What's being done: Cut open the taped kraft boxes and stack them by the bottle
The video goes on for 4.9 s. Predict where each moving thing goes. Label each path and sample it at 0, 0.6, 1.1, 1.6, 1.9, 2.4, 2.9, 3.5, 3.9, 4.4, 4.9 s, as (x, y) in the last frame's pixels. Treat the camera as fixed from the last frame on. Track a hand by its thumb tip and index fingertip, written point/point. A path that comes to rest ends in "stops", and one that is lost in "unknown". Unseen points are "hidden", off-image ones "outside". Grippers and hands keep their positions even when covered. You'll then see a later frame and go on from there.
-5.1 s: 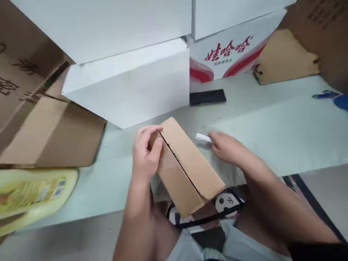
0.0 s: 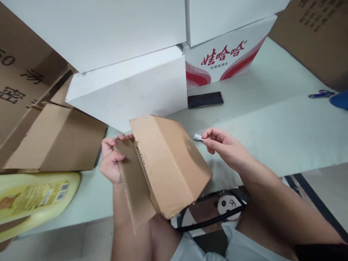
small taped kraft box: (163, 167) (171, 169) (172, 169) (172, 170) (171, 171) (169, 171) (167, 173) (166, 168) stops
left hand: (126, 155)/(113, 147) (135, 152)/(123, 145) (137, 152)/(124, 144) (136, 152)/(124, 144) (135, 153)/(123, 145) (134, 154)/(122, 146) (136, 152)/(125, 144) (136, 156)/(124, 146) (136, 156)/(124, 146) (137, 155)/(125, 146) (139, 153)/(126, 145)
right hand: (201, 141)/(203, 140) (196, 145)/(198, 145) (198, 146)/(200, 145) (195, 151)/(196, 148) (196, 151)/(198, 150) (197, 175)/(190, 184) (195, 223)/(175, 196) (191, 199)/(173, 206) (202, 190)/(200, 202) (195, 192)/(190, 205) (203, 195)/(194, 208)

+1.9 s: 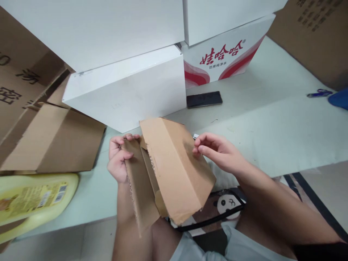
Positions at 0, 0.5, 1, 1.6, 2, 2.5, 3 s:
right hand: (195, 151)/(197, 150) (196, 176)/(188, 184) (193, 224)/(174, 197) (190, 199)/(171, 207) (201, 190)/(199, 203) (194, 193)/(189, 206) (202, 196)/(193, 208)

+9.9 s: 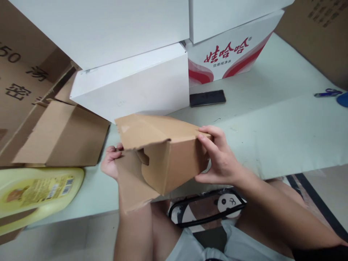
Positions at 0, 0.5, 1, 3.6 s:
small taped kraft box: (163, 156) (167, 132) (178, 176) (174, 134)
right hand: (193, 171)/(197, 133) (214, 167)/(211, 112) (299, 219)/(217, 175) (233, 154)/(209, 113)

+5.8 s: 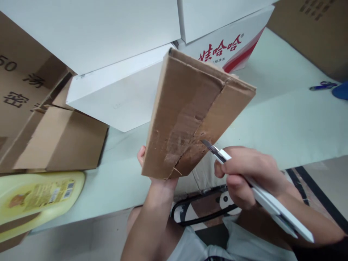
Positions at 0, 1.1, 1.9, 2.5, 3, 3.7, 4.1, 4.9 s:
small taped kraft box: (190, 116) (199, 119) (194, 120) (195, 119) (194, 119) (192, 123) (193, 123) (199, 125)
white utility knife: (256, 192) (239, 187) (232, 187) (243, 189) (235, 188) (231, 189) (233, 190) (208, 192)
left hand: (145, 141)/(160, 138) (153, 143)/(162, 145) (151, 145)/(162, 144) (150, 145)/(160, 145) (152, 143)/(161, 143) (150, 145)/(160, 147) (152, 144)/(161, 145) (157, 142)/(166, 143)
right hand: (220, 176)/(219, 183) (213, 175)/(212, 181) (209, 168)/(204, 173) (217, 172)/(213, 182) (213, 170)/(211, 176) (211, 172)/(210, 180) (212, 178)/(212, 185) (195, 178)/(203, 190)

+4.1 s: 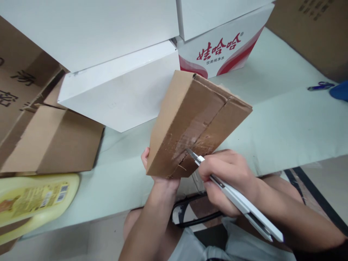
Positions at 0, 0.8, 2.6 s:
small taped kraft box: (191, 123) (198, 126) (182, 119)
white utility knife: (234, 195) (207, 195) (240, 172)
left hand: (149, 146)/(159, 146) (154, 143)/(164, 144) (142, 146)/(154, 144)
right hand: (212, 181)/(213, 190) (194, 182)/(202, 194) (213, 158)/(209, 161)

